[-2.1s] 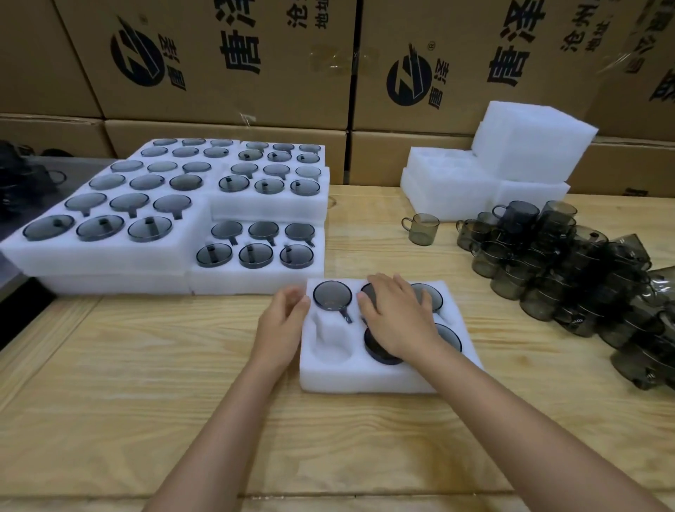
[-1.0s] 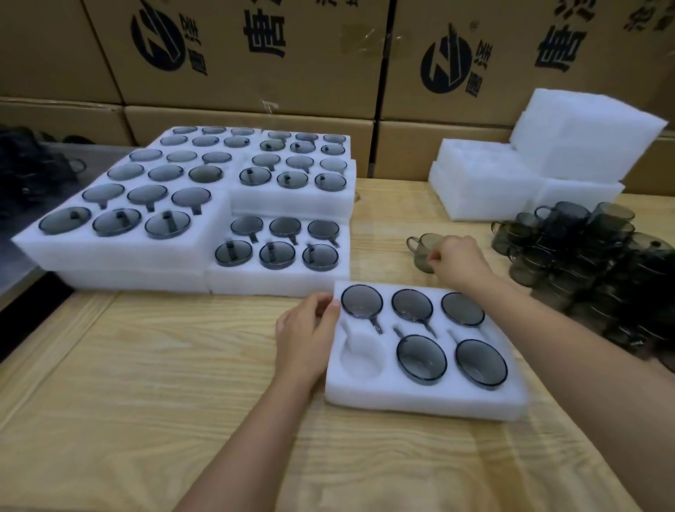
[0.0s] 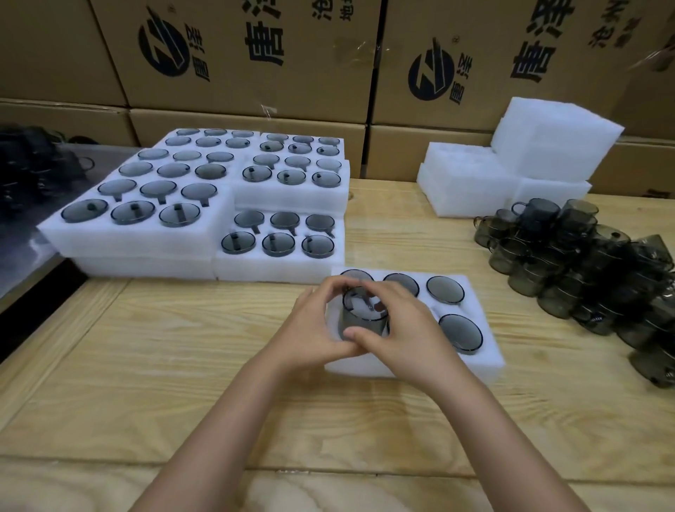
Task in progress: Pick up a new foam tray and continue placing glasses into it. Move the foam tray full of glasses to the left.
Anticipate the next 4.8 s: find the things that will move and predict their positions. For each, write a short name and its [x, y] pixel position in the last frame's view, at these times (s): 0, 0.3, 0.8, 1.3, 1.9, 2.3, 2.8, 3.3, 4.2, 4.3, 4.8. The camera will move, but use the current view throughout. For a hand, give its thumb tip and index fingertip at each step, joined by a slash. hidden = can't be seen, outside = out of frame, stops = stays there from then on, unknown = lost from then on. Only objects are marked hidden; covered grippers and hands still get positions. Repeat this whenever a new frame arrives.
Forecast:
white foam tray: [413, 322] [413, 322] [413, 322] [413, 322] [409, 325] [406, 319] [326, 224] [286, 224] stops
white foam tray: [467, 170] [467, 170] [467, 170] [467, 170] [467, 170] [467, 170] [467, 170] [467, 170] [468, 162] [468, 161] [446, 149]
smoky glass cup with handle: [364, 315] [360, 318] [358, 328] [358, 328] [358, 328] [350, 328] [275, 216] [241, 214] stops
left hand: [370, 341]/[364, 285] [370, 347]/[354, 290] [376, 244]/[376, 227] [350, 269]/[341, 253] [350, 281]/[325, 281] [322, 300]/[334, 283] [267, 226]/[247, 205] [244, 242]/[248, 227] [375, 317]/[375, 301] [375, 316]/[375, 300] [371, 311]/[372, 297]
right hand: [343, 328]/[345, 277] [341, 325]/[345, 276] [345, 289]/[353, 248] [345, 303]/[355, 261] [468, 309]/[458, 316] [477, 327]/[464, 298] [387, 226]/[384, 211] [341, 218]/[346, 208] [443, 183]/[457, 168] [443, 181]/[452, 174] [458, 186]/[453, 170]

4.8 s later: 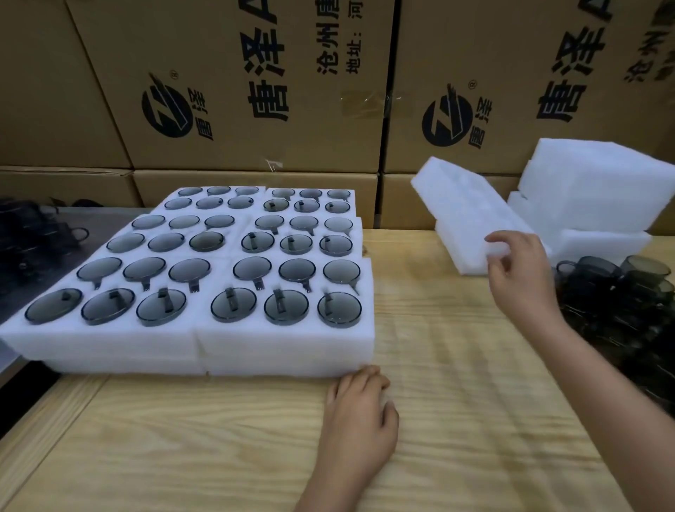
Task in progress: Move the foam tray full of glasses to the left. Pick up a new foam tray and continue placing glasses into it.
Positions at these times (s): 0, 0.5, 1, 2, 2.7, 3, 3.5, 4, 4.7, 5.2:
white foam tray: [475, 209] [472, 401] [497, 451] [501, 469] stops
smoky glass cup with handle: [649, 406] [649, 406] [649, 406] [584, 399] [434, 379] [426, 383] [429, 398] [434, 417] stops
smoky glass cup with handle: [597, 367] [597, 367] [597, 367] [597, 367] [597, 367] [597, 367] [597, 367] [597, 367] [594, 371] [527, 372]
left hand: [396, 416]/[395, 396] [358, 391]/[367, 382] [389, 434]/[402, 413] [394, 430]/[382, 384] [441, 385]/[424, 345] [403, 364]/[402, 336] [437, 373]/[417, 334] [428, 411]/[396, 357] [405, 415]/[388, 370] [486, 393]/[464, 336]
right hand: [494, 253]/[486, 234] [596, 497]/[562, 466] [641, 485]/[618, 450] [583, 386]/[575, 376] [415, 364]/[417, 313] [410, 379]/[406, 330] [416, 372]/[402, 333] [443, 349]/[441, 331] [565, 371]/[576, 378] [507, 323]/[525, 341]

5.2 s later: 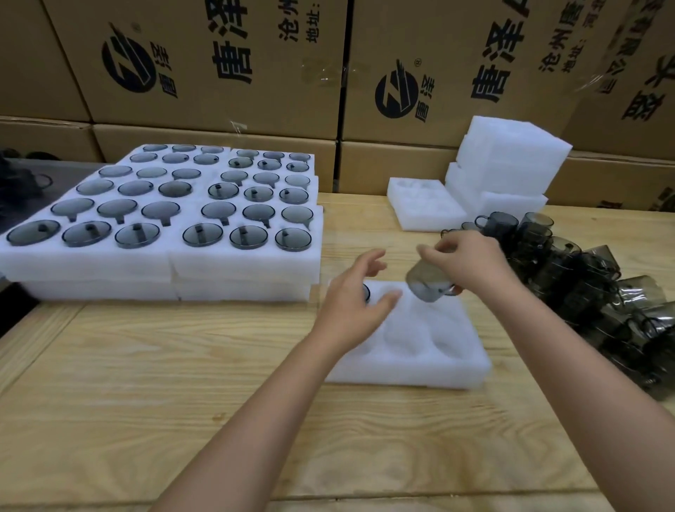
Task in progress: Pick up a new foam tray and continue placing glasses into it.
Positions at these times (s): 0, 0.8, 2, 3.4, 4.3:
smoky glass cup with handle: [429, 279] [402, 291] [392, 294] [387, 301] [387, 301]
smoky glass cup with handle: [471, 267] [471, 267] [471, 267] [471, 284] [438, 298]
left hand: [398, 291]/[386, 253] [395, 297]/[393, 262] [350, 276]/[352, 271] [316, 295]/[317, 309] [429, 277]/[437, 269]
right hand: [418, 245]/[431, 259] [378, 285]/[394, 266] [377, 281]/[380, 284] [452, 280]/[480, 269] [426, 310]/[414, 288]

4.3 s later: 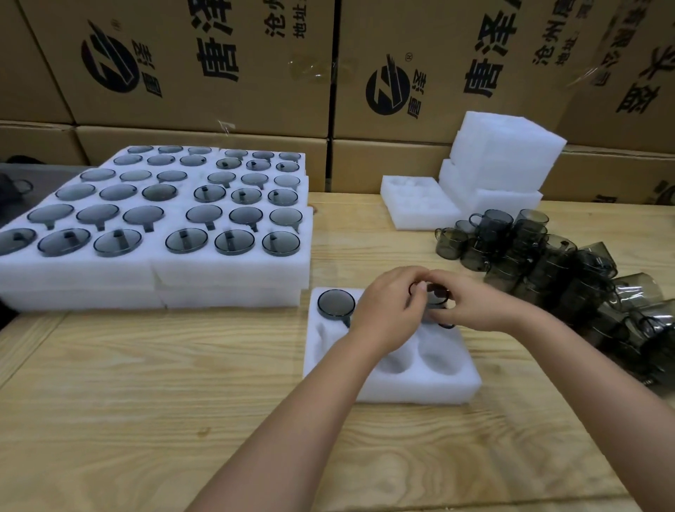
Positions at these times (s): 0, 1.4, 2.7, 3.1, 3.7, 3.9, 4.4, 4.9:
smoky glass cup with handle: [430, 303] [409, 306] stops
smoky glass cup with handle: hidden [601, 291] [338, 339] [333, 347] [337, 358] [333, 358] [323, 359] [323, 359]
left hand: [421, 281]/[430, 271] [269, 320]/[286, 326] [337, 362]/[329, 326] [312, 355]/[301, 319] [341, 282]/[353, 260] [357, 313]/[369, 293] [304, 319]/[295, 296] [306, 324]/[297, 295]
right hand: [419, 314]/[406, 292] [574, 285]/[600, 283] [348, 355]/[345, 358] [320, 350]/[326, 324] [333, 302]/[342, 264] [323, 338]/[329, 281] [307, 325]/[312, 292] [437, 258]/[438, 246]

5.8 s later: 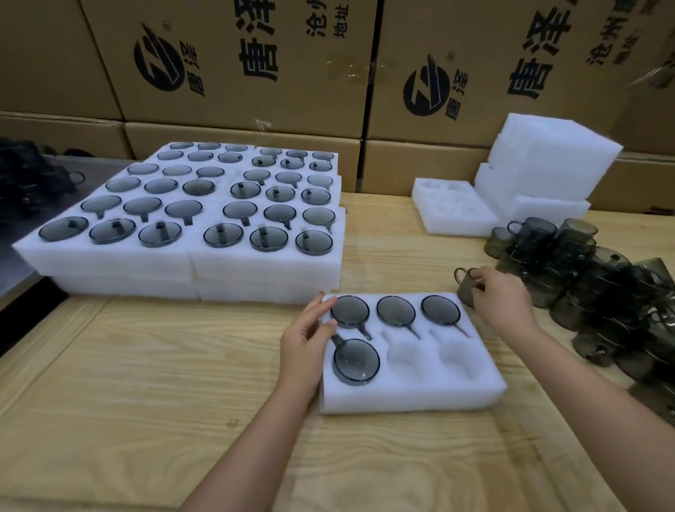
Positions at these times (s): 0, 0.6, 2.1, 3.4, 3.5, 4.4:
smoky glass cup with handle: [472, 288] [414, 352] hidden [401, 353] stops
smoky glass cup with handle: [664, 403] [664, 403] [664, 403] [658, 394] [645, 396] [539, 364]
left hand: [332, 325]/[338, 296] [403, 373]/[396, 316] [443, 326]/[435, 304] [327, 324]/[336, 304] [328, 324]/[335, 304] [356, 315]/[373, 301]
right hand: [482, 290]/[475, 273] [410, 359]/[406, 333] [397, 323]/[394, 280] [638, 387]/[658, 386] [628, 389]/[634, 395] [521, 366]/[545, 327]

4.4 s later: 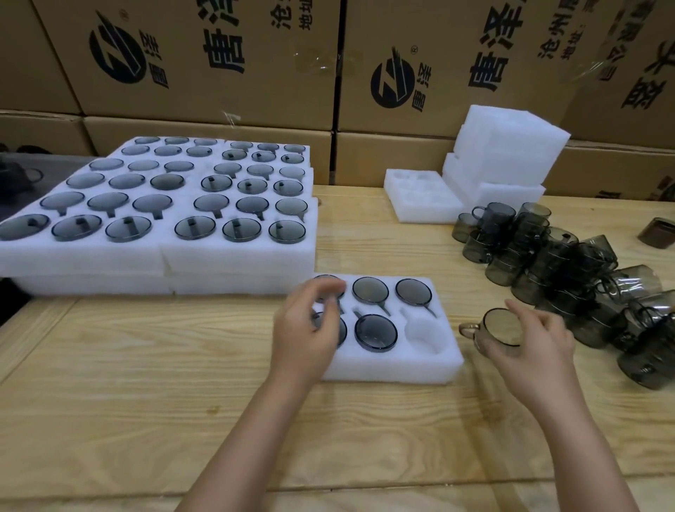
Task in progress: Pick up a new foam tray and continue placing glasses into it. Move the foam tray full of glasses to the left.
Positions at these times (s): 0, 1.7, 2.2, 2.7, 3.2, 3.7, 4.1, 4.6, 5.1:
white foam tray: [376, 327] [376, 327] [382, 344] [395, 335] [381, 284] [362, 217] [359, 208] [364, 224] [359, 215]
smoky glass cup with handle: [328, 287] [328, 287] [348, 288] [384, 274] [376, 234] [346, 185] [344, 178] [332, 195] [327, 195]
smoky glass cup with handle: [370, 289] [370, 289] [393, 301] [414, 304] [399, 265] [371, 201] [369, 193] [365, 205] [356, 197]
smoky glass cup with handle: [413, 291] [413, 291] [435, 314] [451, 337] [421, 291] [394, 212] [390, 201] [390, 205] [379, 193]
smoky glass cup with handle: [329, 331] [329, 331] [328, 325] [343, 288] [338, 232] [322, 187] [322, 180] [326, 206] [331, 206]
smoky glass cup with handle: [376, 333] [376, 333] [378, 344] [373, 323] [358, 269] [347, 209] [348, 200] [362, 220] [364, 212]
smoky glass cup with handle: [498, 333] hidden [432, 364] [408, 363] [377, 299] [371, 222] [370, 211] [391, 220] [388, 206]
left hand: [329, 297]/[344, 283] [448, 313]/[443, 294] [329, 353]/[301, 325] [323, 308]/[308, 297] [327, 307]/[326, 277] [340, 311]/[338, 288] [347, 318]/[345, 309] stops
right hand: [484, 337]/[504, 300] [424, 293]/[433, 289] [418, 307]/[422, 291] [405, 378]/[453, 357] [372, 345]/[422, 286] [360, 249]/[393, 224] [366, 238]/[374, 225] [401, 254]/[401, 241] [376, 234]/[384, 209]

